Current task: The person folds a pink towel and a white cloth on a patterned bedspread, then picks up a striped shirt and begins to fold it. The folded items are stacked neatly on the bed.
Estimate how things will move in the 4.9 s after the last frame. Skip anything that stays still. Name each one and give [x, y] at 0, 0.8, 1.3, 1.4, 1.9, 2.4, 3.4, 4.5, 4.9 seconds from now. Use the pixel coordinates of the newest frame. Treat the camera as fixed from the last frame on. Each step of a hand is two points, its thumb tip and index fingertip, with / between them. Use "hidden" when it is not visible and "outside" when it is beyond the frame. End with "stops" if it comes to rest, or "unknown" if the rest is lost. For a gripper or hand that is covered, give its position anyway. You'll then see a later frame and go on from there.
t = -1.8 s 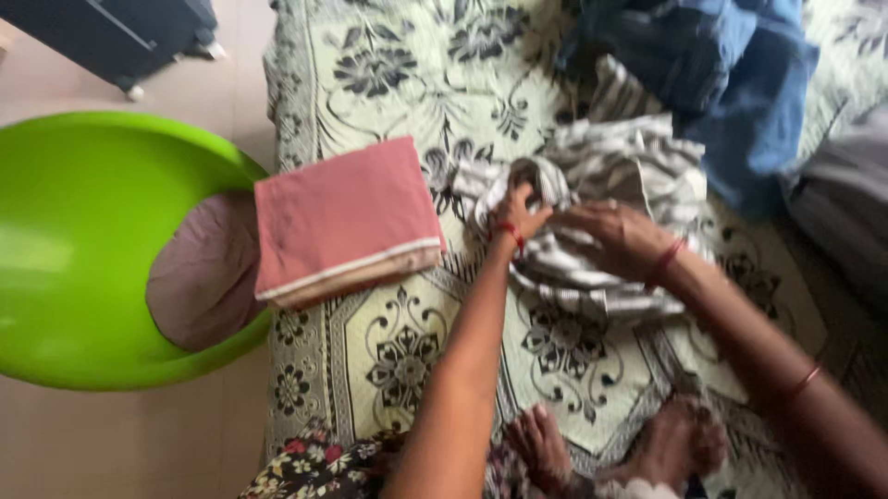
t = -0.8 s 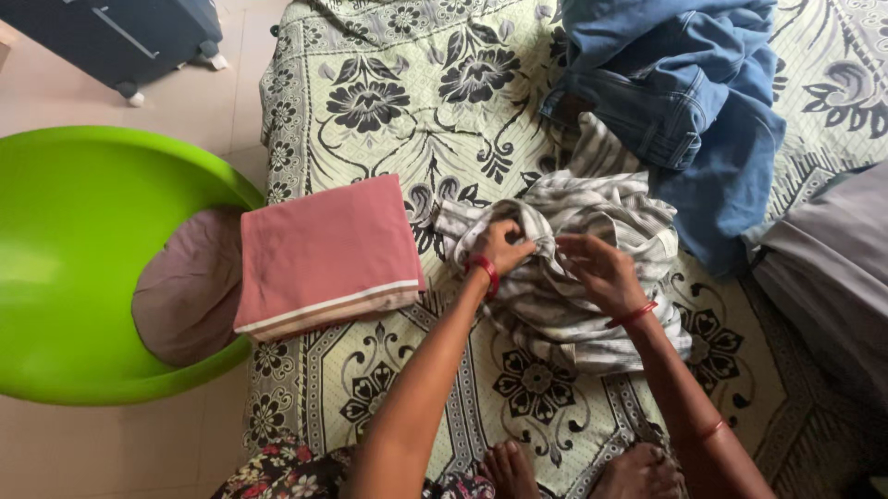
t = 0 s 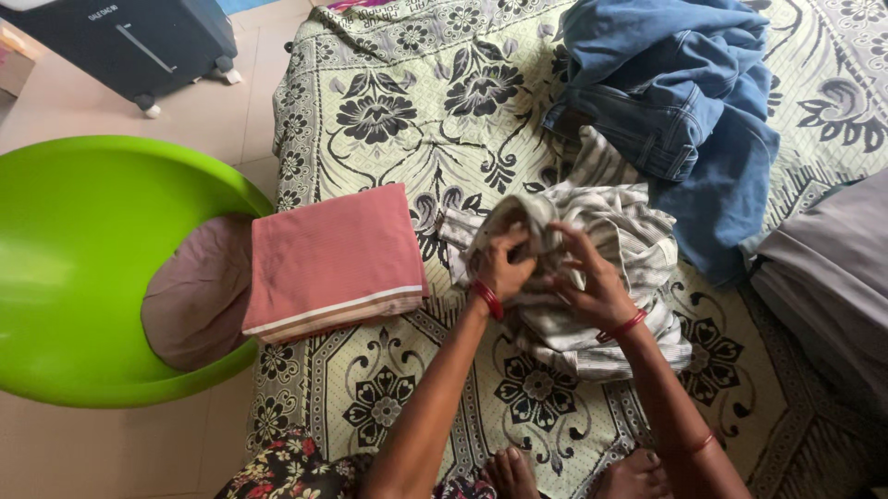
grey and white striped shirt: [583, 266] [574, 248] [570, 251] [571, 252] [572, 253] [571, 253] [572, 259] [577, 254] [593, 263]
left hand: [536, 255]/[541, 229] [557, 270]/[557, 243] [541, 286]/[541, 270] [542, 288]/[548, 278] [528, 282]/[556, 262] [518, 279]/[531, 232] [506, 246]/[500, 226] [606, 334]/[618, 329] [573, 282]/[570, 273]
right hand: [543, 283]/[550, 228] [559, 270]/[573, 226] [574, 287]/[577, 265] [574, 289]/[578, 244] [579, 267]/[580, 232] [564, 268]/[559, 249] [607, 248]/[601, 231] [603, 285]/[583, 270] [694, 220]/[683, 231]

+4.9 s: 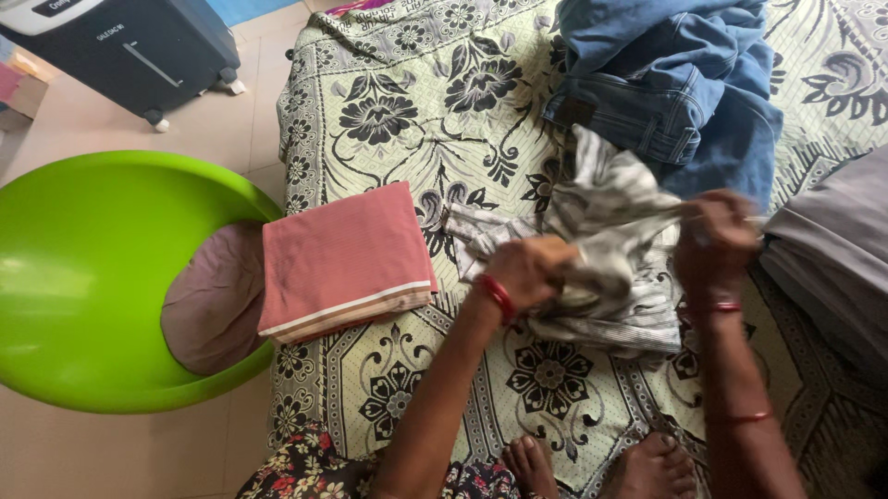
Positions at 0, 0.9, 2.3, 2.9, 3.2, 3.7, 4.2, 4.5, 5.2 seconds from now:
grey and white striped shirt: [594, 252] [598, 261] [593, 267] [589, 264] [590, 265] [577, 254] [571, 263] [567, 271] [578, 268]
left hand: [574, 272]/[571, 263] [531, 269]/[539, 237] [524, 251]/[519, 219] [498, 243]/[495, 214] [498, 236]/[491, 213] [484, 212]/[477, 197] [472, 214]/[461, 207] [459, 214]/[449, 201] [446, 206]/[451, 202]
right hand: [693, 205]/[683, 216] [685, 205]/[698, 172] [742, 206]/[745, 199] [721, 235]/[715, 204] [742, 206]/[746, 196] [663, 236]/[680, 226] [601, 263]/[589, 257] [594, 279]/[584, 269] [521, 331]/[530, 338]

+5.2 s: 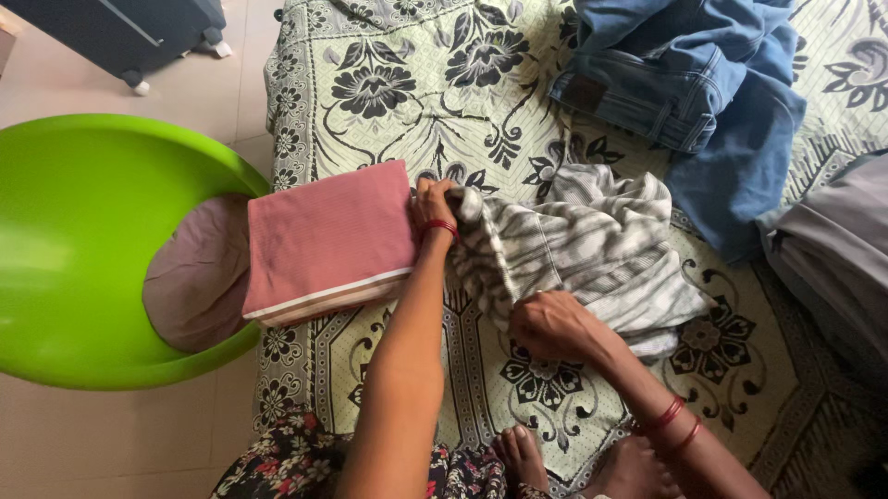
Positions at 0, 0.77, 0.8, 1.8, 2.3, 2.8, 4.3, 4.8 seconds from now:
grey and white striped shirt: [583, 261] [579, 253] [579, 253] [576, 255] [576, 254] [582, 252] [535, 226] [590, 262]
left hand: [446, 193]/[451, 189] [453, 225]/[460, 203] [454, 224]/[460, 203] [452, 225]/[460, 207] [450, 224]/[458, 207] [448, 225]/[458, 206] [445, 148]/[429, 122] [461, 204]/[454, 183]
right hand: [522, 325]/[532, 333] [530, 321]/[538, 330] [531, 320]/[537, 329] [529, 321]/[539, 327] [524, 318]/[533, 321] [532, 299]/[535, 293] [615, 250]/[617, 248] [663, 216]/[678, 192]

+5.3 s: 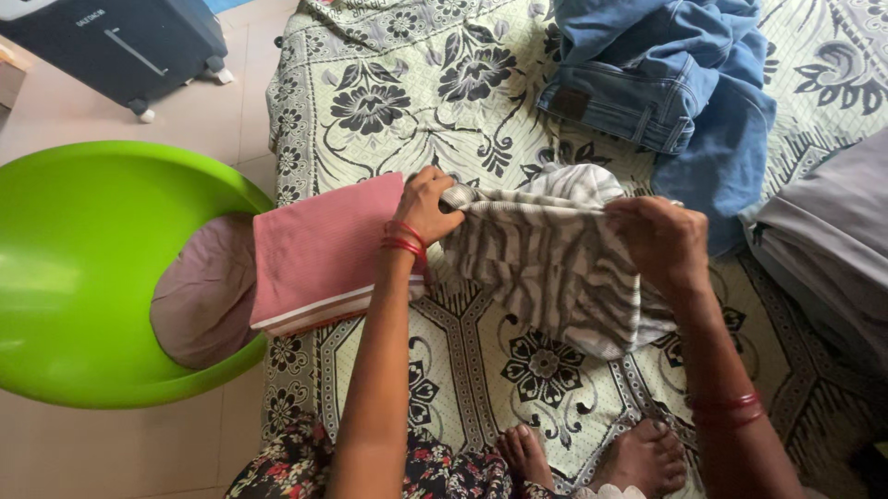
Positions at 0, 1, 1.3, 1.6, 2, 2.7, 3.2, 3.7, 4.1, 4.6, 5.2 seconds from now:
grey and white striped shirt: [562, 258] [572, 268] [574, 266] [584, 262] [578, 260] [558, 256] [563, 258] [566, 258] [559, 256] stops
left hand: [459, 210]/[452, 184] [575, 254]/[586, 203] [561, 242]/[558, 228] [560, 242]/[553, 228] [548, 238]/[550, 221] [494, 228]/[507, 211] [495, 238]/[511, 224] [485, 238]/[503, 224] [489, 241]/[503, 227] [489, 243]/[505, 229] [488, 239]/[499, 223]
right hand: [612, 213]/[611, 204] [581, 236]/[577, 221] [587, 239]/[582, 212] [661, 223]/[656, 212] [638, 268]/[623, 241] [637, 299]/[639, 291] [646, 239]/[648, 240] [682, 271]/[674, 260] [631, 241]/[625, 226] [629, 244]/[622, 239] [687, 223]/[687, 211]

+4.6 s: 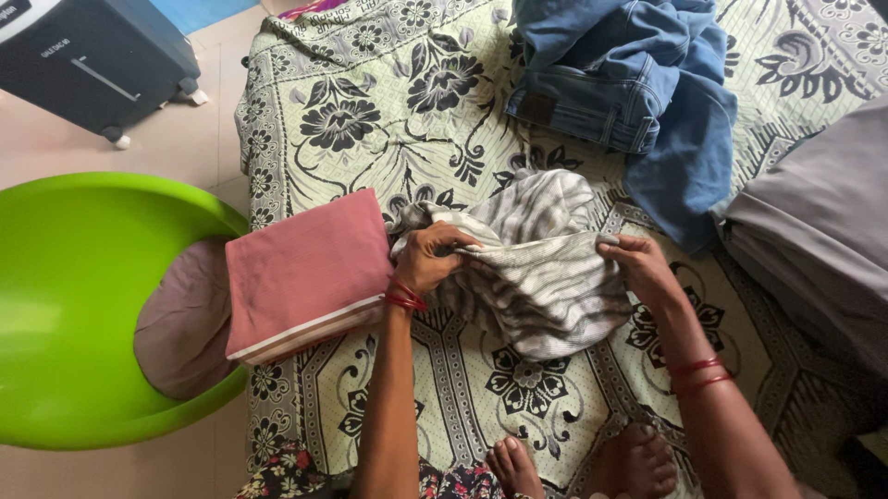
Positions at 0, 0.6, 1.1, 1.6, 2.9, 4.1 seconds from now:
grey and white striped shirt: [533, 266] [536, 261] [540, 259] [542, 258] stops
right hand: [603, 246]/[596, 242] [656, 224]/[656, 212] [681, 209]/[684, 198] [685, 218]/[681, 201] [681, 210]/[675, 210] [710, 180]/[709, 181]

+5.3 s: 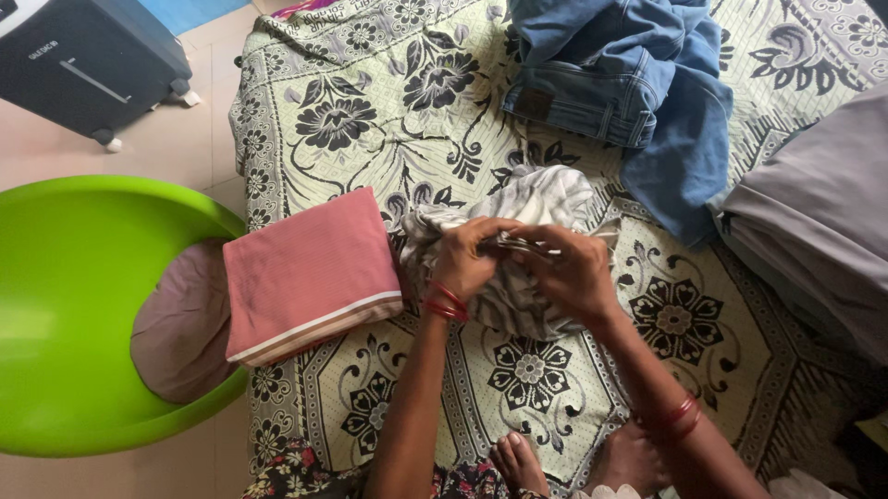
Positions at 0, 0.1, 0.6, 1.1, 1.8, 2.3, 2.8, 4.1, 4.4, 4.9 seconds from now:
left hand: [507, 248]/[521, 223] [497, 248]/[518, 226] [464, 244]/[486, 224] [466, 250]/[493, 237] [511, 279]/[529, 278] [470, 227]/[472, 208] [488, 227]/[477, 211] [506, 264]/[511, 210] [439, 283]/[434, 205] [418, 254]/[433, 231]
right hand: [522, 248]/[522, 234] [526, 256]/[522, 229] [602, 234]/[598, 205] [601, 238]/[600, 233] [566, 240]/[556, 202] [595, 210]/[611, 171] [552, 228]/[555, 209] [515, 247]/[516, 241] [526, 244]/[520, 237] [532, 242]/[522, 238]

